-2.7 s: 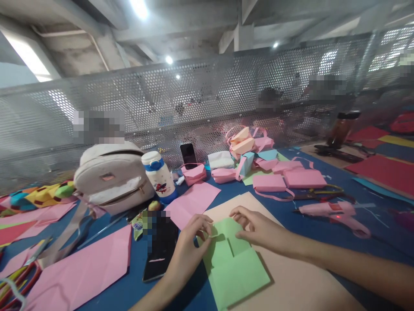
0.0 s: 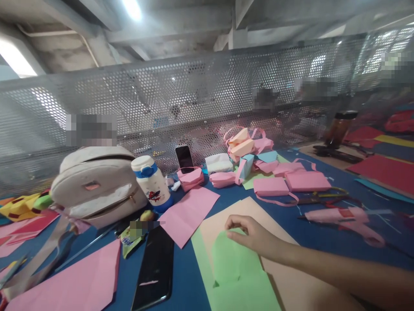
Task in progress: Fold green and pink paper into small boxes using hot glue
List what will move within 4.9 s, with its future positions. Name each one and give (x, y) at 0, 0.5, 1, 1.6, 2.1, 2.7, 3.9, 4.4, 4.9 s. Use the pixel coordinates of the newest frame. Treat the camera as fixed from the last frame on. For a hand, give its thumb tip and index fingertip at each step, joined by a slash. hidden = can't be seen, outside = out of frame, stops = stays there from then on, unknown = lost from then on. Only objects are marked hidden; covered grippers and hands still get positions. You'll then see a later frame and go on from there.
folded green paper box: (241, 276) (239, 280) (242, 278) (233, 262) (231, 266) (227, 265) (226, 265) (231, 267) (227, 256)
right hand: (226, 234)/(229, 235) (225, 235)/(228, 237) (225, 242)/(226, 240) (224, 242)/(226, 241) (225, 244)/(227, 240) (224, 246)/(230, 245) (222, 237)/(234, 241) (223, 239)/(232, 244) (236, 244)/(228, 242)

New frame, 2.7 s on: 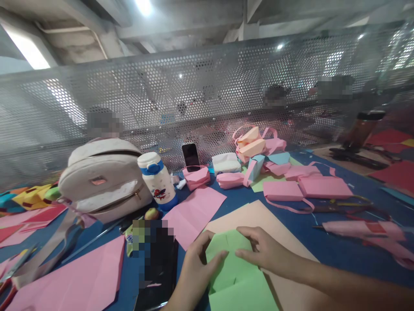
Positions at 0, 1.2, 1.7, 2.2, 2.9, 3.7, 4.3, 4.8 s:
folded green paper box: (236, 275) (234, 275) (240, 277) (236, 266) (244, 243) (262, 269) (251, 255) (248, 254)
left hand: (227, 250)/(223, 248) (219, 239)/(220, 230) (232, 253)/(224, 247) (225, 264)/(228, 248) (258, 296)/(256, 264) (242, 294)/(235, 292) (233, 248)/(234, 252) (227, 245)/(229, 255)
right hand: (233, 254)/(239, 253) (231, 244)/(244, 249) (232, 246)/(241, 252) (247, 253)/(238, 251) (250, 260)/(236, 242) (289, 265)/(284, 276) (261, 237)/(264, 247) (263, 240)/(265, 250)

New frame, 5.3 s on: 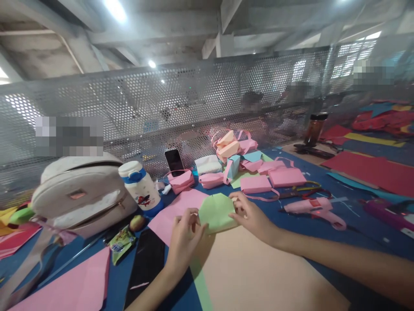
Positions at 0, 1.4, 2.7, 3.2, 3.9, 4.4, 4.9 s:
folded green paper box: (217, 213) (214, 219) (211, 208) (214, 217) (215, 219) stops
left hand: (203, 222)/(202, 219) (203, 230)/(209, 225) (204, 221)/(192, 202) (205, 224)/(196, 201) (203, 226)/(194, 203) (208, 231)/(211, 220) (210, 233)/(213, 229)
right hand: (229, 213)/(229, 205) (227, 224)/(222, 220) (228, 219)/(223, 206) (229, 220)/(224, 205) (228, 222)/(222, 213) (227, 223)/(221, 215) (226, 227)/(223, 224)

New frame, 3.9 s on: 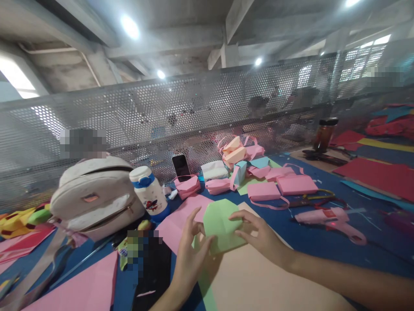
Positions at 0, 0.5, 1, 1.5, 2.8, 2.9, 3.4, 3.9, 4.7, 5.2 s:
left hand: (210, 233)/(201, 208) (216, 238)/(219, 228) (218, 241)/(221, 236) (216, 241)/(220, 237) (217, 242)/(220, 242) (218, 241)/(223, 243) (219, 239)/(221, 245) (219, 239)/(222, 248) (215, 241)/(219, 251) (215, 241)/(219, 249)
right hand: (236, 230)/(230, 220) (235, 231)/(229, 222) (234, 236)/(231, 232) (234, 240)/(233, 232) (229, 244)/(228, 243) (229, 245)/(227, 243) (231, 240)/(232, 240) (228, 238)/(230, 239) (235, 235)/(239, 238) (236, 233)/(236, 237)

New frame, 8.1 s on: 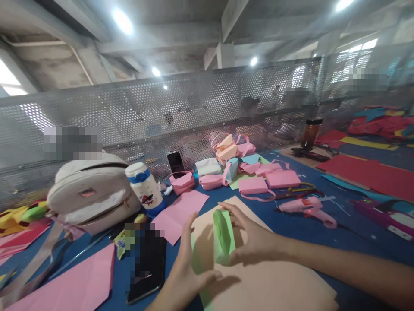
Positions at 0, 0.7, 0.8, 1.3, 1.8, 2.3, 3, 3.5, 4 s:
folded green paper box: (223, 237) (216, 240) (217, 242) (216, 249) (215, 246) (219, 234) (219, 233) (218, 233) (214, 231)
right hand: (230, 265)/(221, 204) (225, 264)/(215, 206) (222, 243)/(210, 214) (219, 217)/(219, 226) (225, 226)/(224, 231) (227, 219)/(226, 222) (234, 223)/(234, 224) (233, 224)/(234, 226) (229, 231)/(229, 236)

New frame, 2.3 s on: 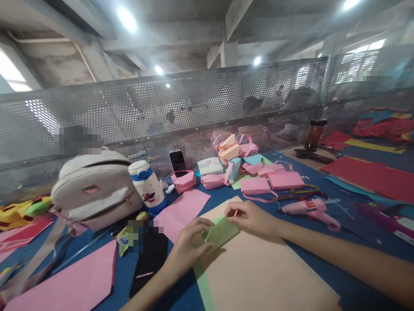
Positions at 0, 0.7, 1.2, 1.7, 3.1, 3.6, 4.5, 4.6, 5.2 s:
folded green paper box: (221, 233) (221, 232) (220, 232) (217, 231) (231, 245) (228, 267) stops
left hand: (216, 242)/(214, 236) (215, 253)/(215, 238) (209, 239)/(207, 246) (207, 242)/(212, 243) (222, 241)/(207, 244) (216, 255)/(209, 255) (207, 252)/(220, 251) (206, 250)/(221, 250) (203, 250)/(212, 252)
right hand: (229, 219)/(228, 222) (236, 223)/(236, 224) (235, 224)/(236, 226) (231, 231)/(231, 236) (223, 206)/(217, 216) (233, 248)/(239, 245) (227, 242)/(221, 249) (228, 241)/(221, 250) (242, 238)/(231, 248)

